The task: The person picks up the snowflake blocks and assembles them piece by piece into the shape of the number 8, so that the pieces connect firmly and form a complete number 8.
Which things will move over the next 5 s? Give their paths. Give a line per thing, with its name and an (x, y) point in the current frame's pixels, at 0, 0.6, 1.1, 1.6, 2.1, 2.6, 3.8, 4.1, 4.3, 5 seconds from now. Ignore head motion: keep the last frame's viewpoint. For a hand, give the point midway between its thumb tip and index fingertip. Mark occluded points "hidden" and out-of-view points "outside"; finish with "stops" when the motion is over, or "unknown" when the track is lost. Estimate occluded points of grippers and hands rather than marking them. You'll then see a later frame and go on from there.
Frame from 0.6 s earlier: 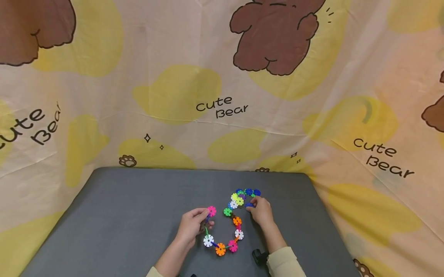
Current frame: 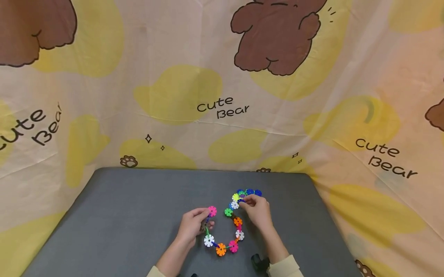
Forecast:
dark blue snowflake block: (241, 200) (222, 213) (223, 213) (224, 212) (223, 212) (221, 211) stops
right hand: (238, 203) (219, 215) (220, 214) (221, 214) (221, 214) (219, 213) (224, 209) (226, 221) (226, 218) (224, 215)

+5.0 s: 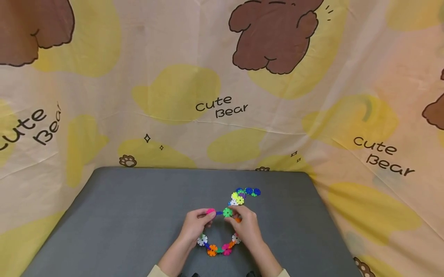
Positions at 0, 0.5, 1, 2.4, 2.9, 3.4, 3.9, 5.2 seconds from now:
multicolored snowflake block ring: (220, 232) (220, 232) (219, 232) (214, 229) (209, 219) (206, 214) (207, 213) (204, 208)
dark blue snowflake block: (219, 213) (219, 213) (219, 213) (210, 212) (202, 204) (197, 201) (197, 201) (190, 204)
white snowflake block: (234, 203) (234, 203) (234, 203) (234, 203) (234, 203) (234, 203) (233, 202) (223, 215)
left hand: (213, 213) (215, 213) (215, 214) (203, 228) (200, 219) (199, 217) (209, 229) (213, 220)
right hand: (223, 214) (222, 214) (222, 215) (226, 228) (224, 218) (228, 211) (232, 203) (223, 216)

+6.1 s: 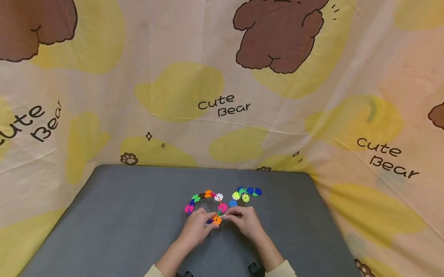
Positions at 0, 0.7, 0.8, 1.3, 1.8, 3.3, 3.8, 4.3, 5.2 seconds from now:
multicolored snowflake block ring: (206, 209) (199, 213) (197, 212) (197, 213) (198, 216) (201, 214) (203, 214) (205, 212) (193, 214)
dark blue snowflake block: (192, 203) (185, 212) (183, 213) (181, 214) (183, 212) (186, 213) (189, 211) (194, 206) (178, 214)
white snowflake block: (223, 215) (217, 213) (215, 210) (215, 208) (216, 216) (218, 214) (219, 216) (219, 217) (210, 213)
yellow snowflake block: (246, 198) (246, 198) (246, 198) (246, 198) (243, 203) (228, 210) (226, 215) (225, 218) (215, 207)
left hand: (216, 222) (211, 220) (209, 218) (211, 213) (213, 215) (215, 213) (217, 215) (217, 218) (211, 211)
right hand: (221, 217) (233, 206) (239, 203) (244, 199) (241, 207) (225, 209) (223, 211) (221, 215) (237, 202)

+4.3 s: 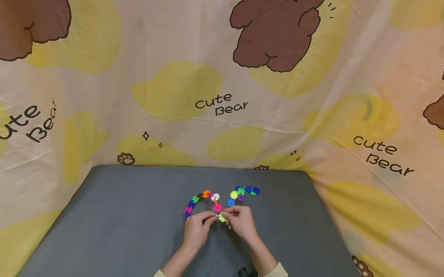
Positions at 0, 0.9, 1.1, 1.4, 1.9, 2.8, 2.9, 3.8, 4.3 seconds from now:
multicolored snowflake block ring: (203, 211) (191, 214) (189, 218) (190, 220) (190, 219) stops
dark blue snowflake block: (191, 205) (176, 214) stops
white snowflake block: (217, 215) (208, 212) hidden hidden hidden hidden hidden hidden hidden
yellow snowflake block: (223, 217) (213, 206) (213, 213) (212, 218) (212, 215) stops
dark blue snowflake block: (256, 190) (256, 190) (256, 190) (256, 191) (257, 193) (250, 199) (248, 201) (222, 212) (221, 212)
right hand: (219, 214) (235, 201) (243, 199) (254, 194) (252, 192) (248, 197) (245, 198) (220, 213) (219, 214)

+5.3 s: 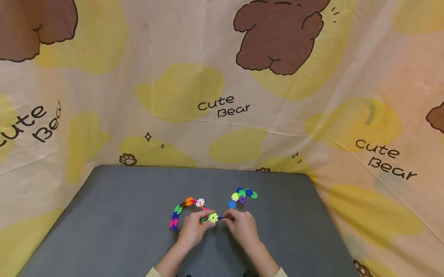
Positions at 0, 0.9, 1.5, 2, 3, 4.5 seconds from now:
multicolored snowflake block ring: (190, 219) (193, 220) (195, 219) (187, 225) (185, 227) (191, 222)
dark blue snowflake block: (176, 216) (179, 219) (180, 218) (171, 234) hidden (174, 226)
yellow snowflake block: (213, 217) (215, 214) (215, 214) (208, 208) (206, 209) hidden
dark blue snowflake block: (222, 218) (224, 213) (224, 213) (213, 204) (210, 204) (220, 207)
green snowflake block: (254, 195) (254, 195) (254, 195) (254, 195) (253, 196) (227, 207)
left hand: (213, 217) (214, 215) (216, 215) (199, 211) (206, 209) (215, 209)
right hand: (220, 219) (222, 214) (220, 216) (238, 207) (250, 196) (225, 208)

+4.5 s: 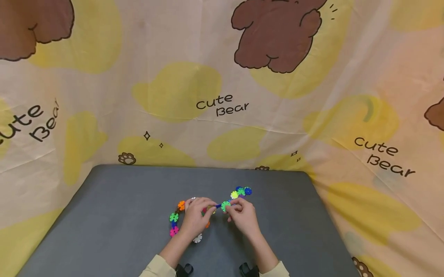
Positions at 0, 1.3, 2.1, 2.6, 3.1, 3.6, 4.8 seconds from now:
dark blue snowflake block: (173, 225) (169, 228) (168, 228) (168, 228) (169, 228) (169, 228) (170, 234)
brown snowflake block: hidden (239, 204) (239, 203) (238, 203) (227, 204) stops
right hand: (224, 207) (238, 202) (239, 205) (237, 207) (225, 207) stops

